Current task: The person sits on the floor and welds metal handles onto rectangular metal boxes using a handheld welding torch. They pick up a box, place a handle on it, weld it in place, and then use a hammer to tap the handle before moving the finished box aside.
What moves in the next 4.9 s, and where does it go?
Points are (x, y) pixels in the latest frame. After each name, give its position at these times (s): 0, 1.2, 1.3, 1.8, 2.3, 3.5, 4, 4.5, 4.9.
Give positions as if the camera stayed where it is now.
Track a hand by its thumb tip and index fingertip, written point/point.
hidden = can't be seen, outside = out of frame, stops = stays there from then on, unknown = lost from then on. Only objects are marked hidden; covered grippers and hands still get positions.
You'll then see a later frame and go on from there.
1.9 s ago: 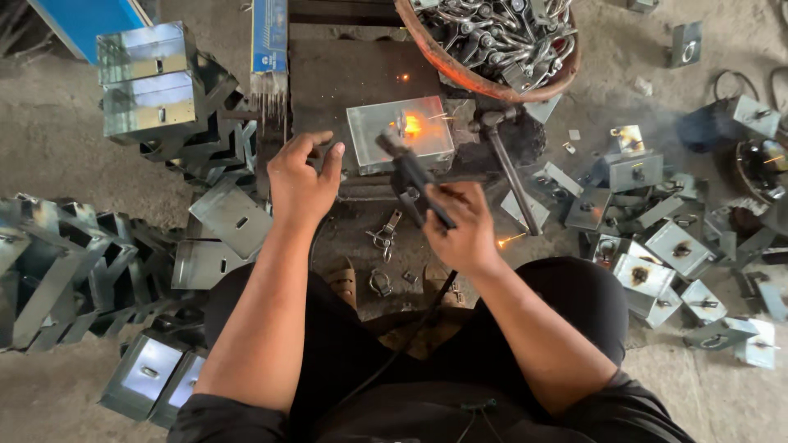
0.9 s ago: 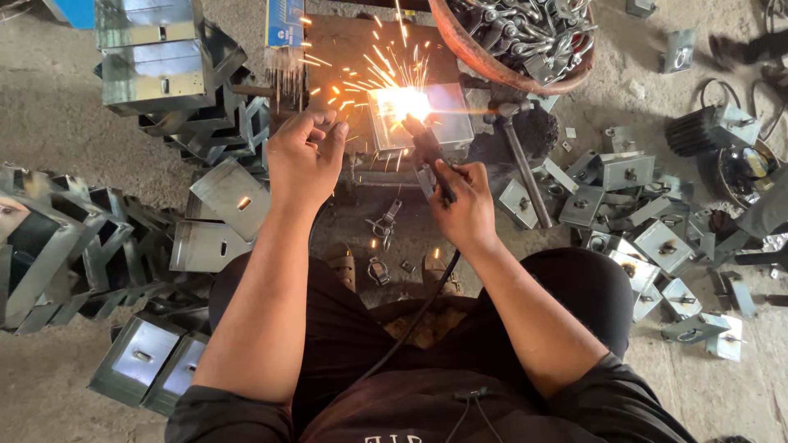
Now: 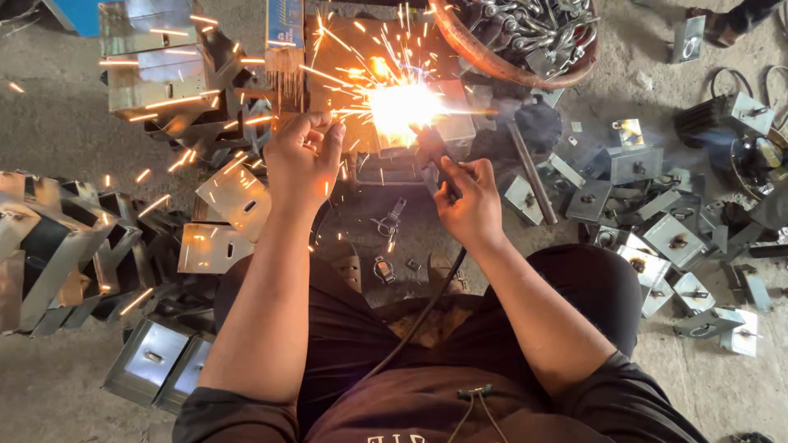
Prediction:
black welding torch: (437, 154) (457, 166) (457, 167) (460, 171) (622, 209) (641, 353) (679, 372) hidden hidden
left hand: (340, 127)/(329, 120) (339, 127)/(328, 118) (339, 126)/(328, 117) (339, 126)/(328, 117) (382, 170)/(361, 78) (657, 238)/(692, 189) (315, 248)/(302, 216) (214, 341)/(204, 343) (260, 257)/(259, 244)
right hand: (444, 188)/(445, 158) (458, 190)/(467, 165) (458, 189)/(467, 163) (467, 184)/(476, 163) (688, 203)/(622, 190) (683, 365)/(629, 343) (737, 351)/(716, 359) (581, 225)/(587, 241) (493, 196)/(500, 196)

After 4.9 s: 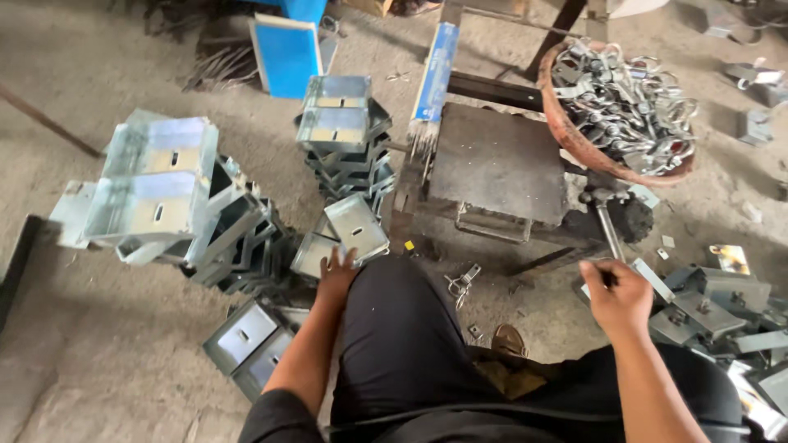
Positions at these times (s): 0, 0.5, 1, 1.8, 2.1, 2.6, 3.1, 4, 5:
rectangular metal box: (357, 228) (360, 223) (463, 211) (505, 233) (532, 210) (523, 212) stops
metal ring handle: hidden hidden hidden hidden hidden hidden hidden (544, 192) (503, 248)
left hand: (360, 275)/(361, 265) (350, 211)/(358, 205) (407, 177)/(417, 173) (457, 188)/(462, 179) (501, 234)/(515, 223) (512, 245)/(516, 227) (647, 124)/(631, 88) (548, 168)/(541, 172) (511, 218)/(502, 226)
right hand: (586, 265)/(592, 268) (604, 258)/(607, 266) (595, 249)/(592, 257) (561, 253)/(559, 253) (569, 245)/(565, 241) (541, 256)/(547, 242) (546, 246)/(551, 231) (677, 245)/(656, 246) (526, 296)/(518, 278)

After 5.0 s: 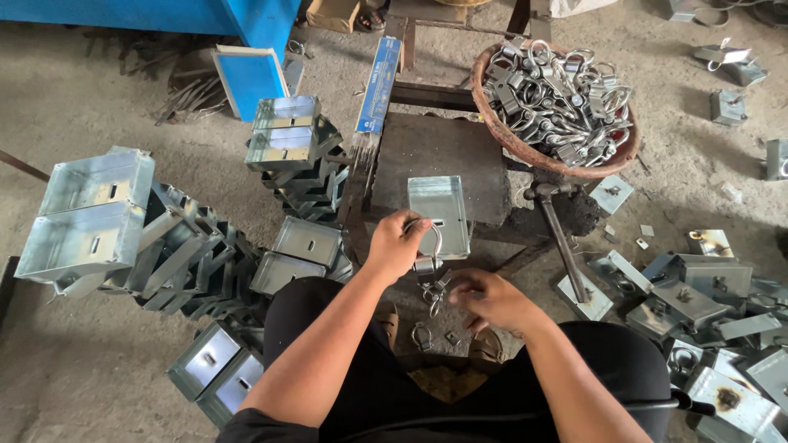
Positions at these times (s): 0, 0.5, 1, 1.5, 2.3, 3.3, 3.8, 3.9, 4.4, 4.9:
metal ring handle: (426, 251) (438, 254) (459, 251) (471, 248) (450, 185) (439, 199) (435, 198) (435, 198) (436, 201) (434, 205)
metal hammer: (558, 237) (558, 237) (558, 237) (558, 237) (558, 237) (546, 223) (549, 223) (544, 225) (529, 218) (636, 191)
left hand: (430, 221)/(426, 229) (435, 219)/(438, 231) (453, 216)/(457, 223) (469, 215)/(471, 224) (446, 157)/(445, 161) (442, 176)/(439, 173) (438, 175)/(438, 174) (437, 174)/(437, 174) stops
right hand: (453, 298)/(453, 279) (456, 303)/(446, 284) (467, 288)/(464, 290) (479, 286)/(478, 290) (549, 243)/(556, 238) (551, 256)/(564, 235) (541, 252)/(558, 237) (538, 252)/(553, 239) (526, 243)/(525, 237) (590, 240)/(587, 223)

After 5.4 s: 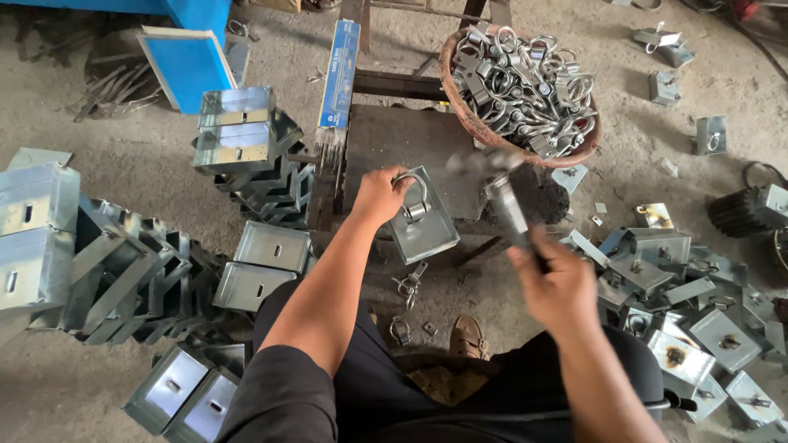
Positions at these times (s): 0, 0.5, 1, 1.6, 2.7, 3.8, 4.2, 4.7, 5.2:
black welding torch: (680, 401) (680, 401) (680, 401) (680, 401) (680, 401) (542, 211) (479, 209) (469, 205) (465, 207)
rectangular metal box: (420, 218) (420, 218) (423, 220) (419, 181) stops
metal hammer: (510, 209) (461, 239) (536, 209) (531, 209) (540, 225) stops
left hand: (412, 179)/(407, 174) (413, 183)/(410, 175) (405, 190)/(403, 179) (418, 224)/(417, 191) (417, 168)/(415, 161) stops
right hand: (513, 252)/(528, 227) (470, 263)/(481, 244) (527, 243)/(541, 227) (534, 237)/(538, 218) (676, 343)/(702, 352) (560, 213)/(540, 206) (459, 231)/(479, 210) (447, 229)/(468, 208) (441, 230)/(462, 209)

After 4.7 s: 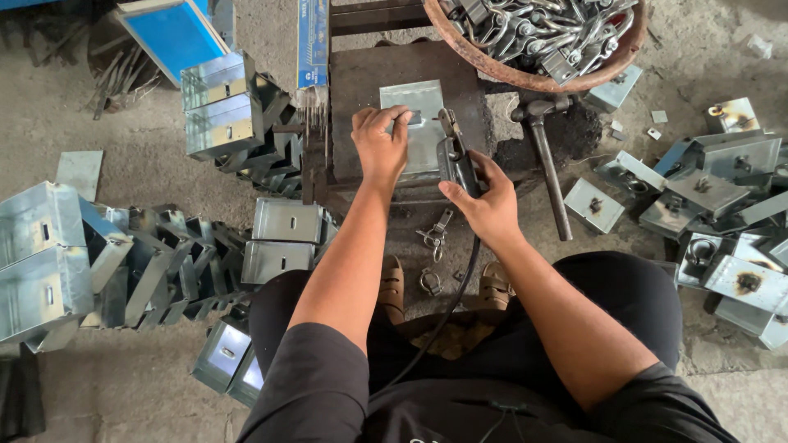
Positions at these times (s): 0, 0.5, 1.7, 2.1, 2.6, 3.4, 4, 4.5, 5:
black welding torch: (458, 158) (455, 159) (460, 176) (449, 173) (446, 163) (450, 172) (503, 207) (521, 237) (526, 231)
small square metal washer: (415, 119) (413, 119) hidden hidden hidden hidden (399, 125) stops
left hand: (408, 114)/(405, 109) (407, 116)/(404, 111) (404, 118)/(404, 111) (401, 121)/(404, 115) (401, 119)/(397, 115) (392, 120)/(388, 119) (306, 144)/(300, 149) (321, 157)/(311, 158) (278, 271)/(266, 276)
right hand: (442, 185)/(467, 155) (435, 186)/(461, 156) (431, 190)/(458, 155) (429, 192)/(448, 161) (429, 187)/(454, 158) (423, 183)/(450, 153) (502, 238)/(508, 184) (518, 247)/(546, 215) (512, 246)/(531, 228)

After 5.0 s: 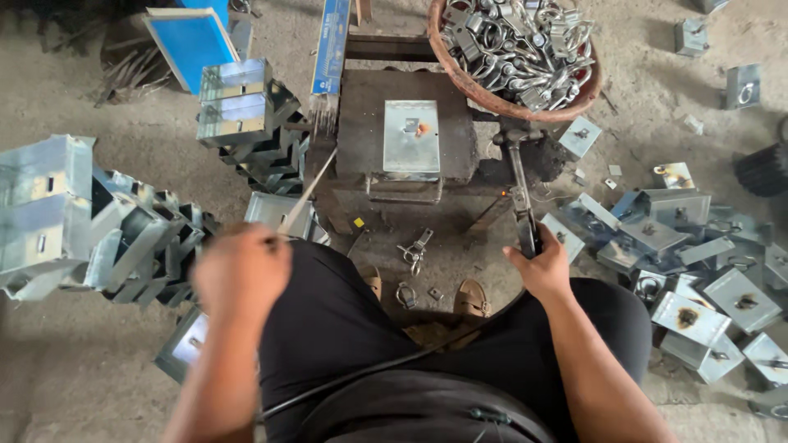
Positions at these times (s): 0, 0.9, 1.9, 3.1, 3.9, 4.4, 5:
black welding torch: (526, 228) (534, 240) (537, 235) (628, 257) (640, 270) (609, 240) (576, 243)
rectangular metal box: (411, 138) (411, 138) (411, 138) (411, 135) (424, 125) (412, 152) (405, 152)
long welding rod: (305, 197) (458, 257) (428, 247) (659, 192) (668, 185) (544, 171) (523, 171)
small square metal washer: (410, 127) (410, 127) (410, 127) (410, 127) (413, 141) (415, 148) (412, 148)
left hand: (280, 237)/(266, 242) (462, 245)/(472, 242) (445, 251)/(451, 241) (448, 180)/(387, 144) (387, 166)/(443, 167) (380, 186)/(377, 119) (373, 190)/(373, 126)
right hand: (507, 250)/(524, 235) (525, 260)/(553, 228) (520, 257)/(531, 239) (673, 243)/(640, 243) (682, 258)/(650, 257) (575, 253)/(609, 225) (547, 251)/(582, 218)

